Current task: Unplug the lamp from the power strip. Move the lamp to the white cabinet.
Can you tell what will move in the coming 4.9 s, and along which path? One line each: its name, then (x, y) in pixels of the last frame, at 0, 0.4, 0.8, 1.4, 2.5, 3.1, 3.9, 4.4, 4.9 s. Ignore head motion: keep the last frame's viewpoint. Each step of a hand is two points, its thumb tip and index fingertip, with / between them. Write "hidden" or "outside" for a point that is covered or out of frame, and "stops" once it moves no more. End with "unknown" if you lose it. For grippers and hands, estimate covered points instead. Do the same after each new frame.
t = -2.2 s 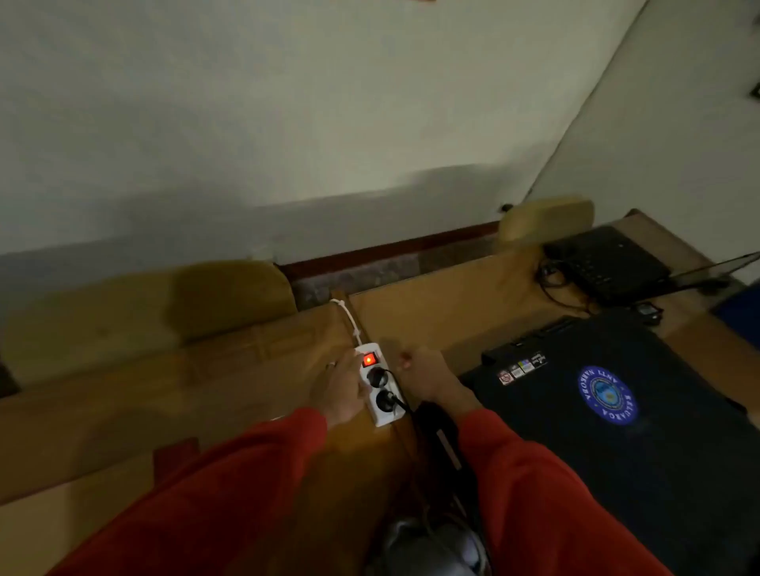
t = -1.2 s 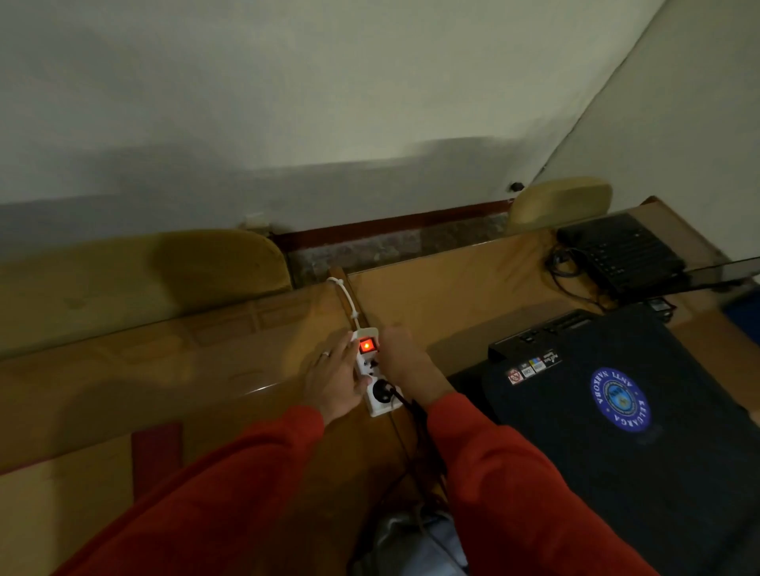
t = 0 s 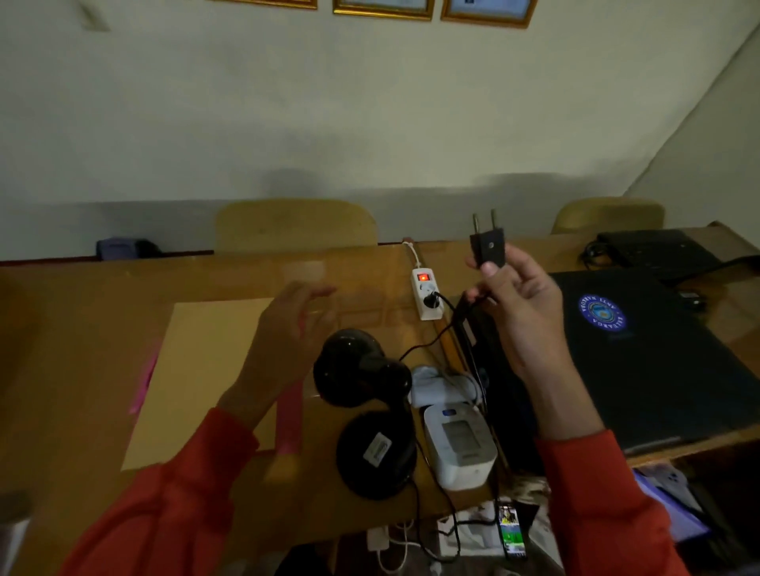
black gooseneck desk lamp: (374, 404) (374, 404) (374, 404) (374, 404) (366, 404) (277, 413) hidden hidden hidden
black two-pin lamp plug with cord: (488, 247) (473, 382) (469, 437) (482, 440) (477, 412) (410, 337) hidden hidden hidden
left hand: (332, 307)/(334, 289) (310, 480)/(312, 465) (392, 480)/(372, 444) (413, 411)/(356, 396) (405, 376)/(367, 348) (297, 395)/(241, 373) unknown
right hand: (484, 269)/(486, 244) (467, 399)/(473, 375) (462, 461)/(473, 437) (478, 463)/(484, 438) (473, 428)/(480, 410) (414, 361)/(410, 335) unknown

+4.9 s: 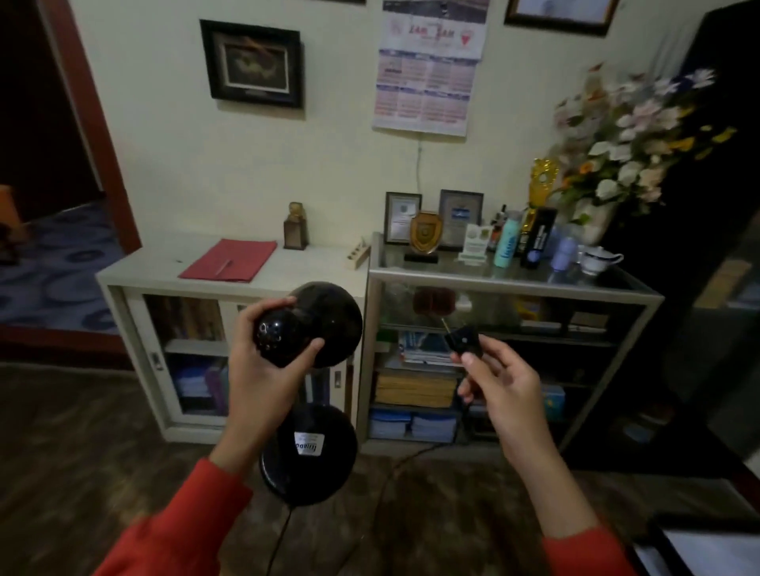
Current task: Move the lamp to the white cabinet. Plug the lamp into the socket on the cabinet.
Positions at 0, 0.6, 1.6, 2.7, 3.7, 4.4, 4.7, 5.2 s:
black gooseneck desk lamp: (303, 386) (261, 272) (283, 219) (286, 242) stops
black two-pin lamp plug with cord: (463, 341) (347, 230) (337, 158) (334, 181) (345, 178) (349, 220) (357, 240) (354, 249)
left hand: (320, 346)/(291, 300) (270, 236)/(252, 209) (290, 194)/(281, 177) (294, 212)/(284, 195) (324, 270)/(326, 270) (323, 252)/(325, 252) (327, 248)/(332, 251) (342, 260)/(340, 260)
right hand: (464, 357)/(470, 338) (347, 238)/(349, 223) (337, 163)/(337, 157) (334, 186)/(336, 179) (345, 182)/(346, 175) (350, 220)/(353, 217) (353, 239)/(357, 238) (353, 245)/(356, 247)

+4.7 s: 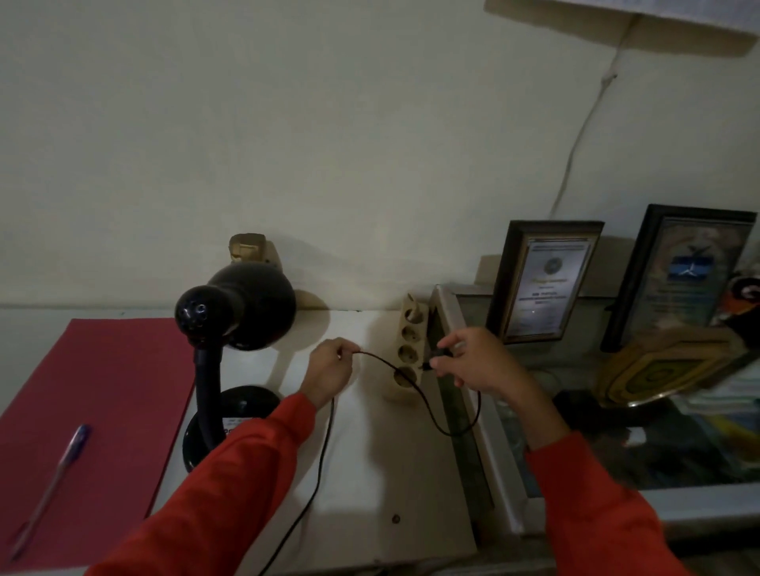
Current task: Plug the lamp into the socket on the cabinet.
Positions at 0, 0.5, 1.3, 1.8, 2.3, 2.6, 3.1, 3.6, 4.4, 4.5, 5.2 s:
black gooseneck desk lamp: (228, 366) (228, 366) (228, 366) (228, 366) (228, 366) (228, 366) (228, 366) (228, 366) (228, 366) (228, 366) (248, 362)
black two-pin lamp plug with cord: (439, 357) (420, 359) (409, 351) (408, 351) (408, 354) (406, 353) (407, 352) (407, 351) (408, 353) (407, 353) (402, 353)
left hand: (346, 348)/(358, 351) (388, 384)/(380, 373) (380, 404)/(386, 379) (382, 415)/(383, 384) (381, 419)/(386, 380) (392, 412)/(385, 381) (394, 383)/(386, 377) (396, 384)/(389, 377) (399, 383)/(390, 378) (398, 383)/(389, 378) (275, 472)/(287, 466)
right hand: (429, 359)/(432, 345) (417, 352)/(422, 349) (406, 340)/(412, 346) (404, 339)/(411, 337) (402, 345)/(409, 337) (406, 348)/(410, 342) (408, 341)/(414, 326) (410, 332)/(414, 334) (409, 345)/(414, 348) (409, 345)/(414, 349) (285, 424)/(284, 397)

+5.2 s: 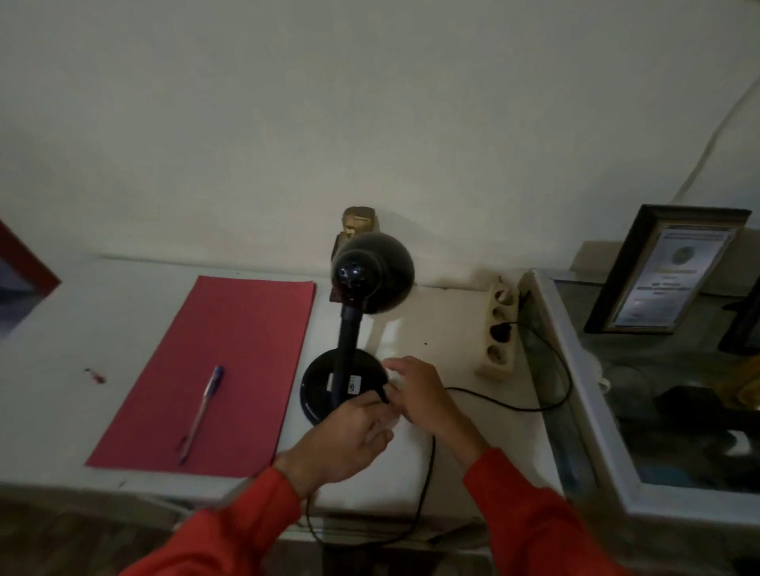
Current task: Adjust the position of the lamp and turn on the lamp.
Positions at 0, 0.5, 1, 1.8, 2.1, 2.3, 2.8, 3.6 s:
black gooseneck desk lamp: (355, 327) (360, 327) (375, 332) (369, 345) (365, 347) (360, 349) (366, 349) (377, 349)
left hand: (389, 425)/(397, 422) (318, 414)/(319, 375) (355, 427)/(352, 384) (365, 469)/(367, 423) (365, 445)/(356, 402) (365, 445)/(357, 400) (357, 443)/(360, 397) (354, 449)/(363, 398)
right hand: (388, 386)/(384, 362) (309, 412)/(340, 383) (362, 400)/(373, 371) (392, 399)/(377, 374) (379, 372)/(386, 314) (375, 316)/(390, 255) (376, 310)/(388, 260) (396, 310)/(410, 265)

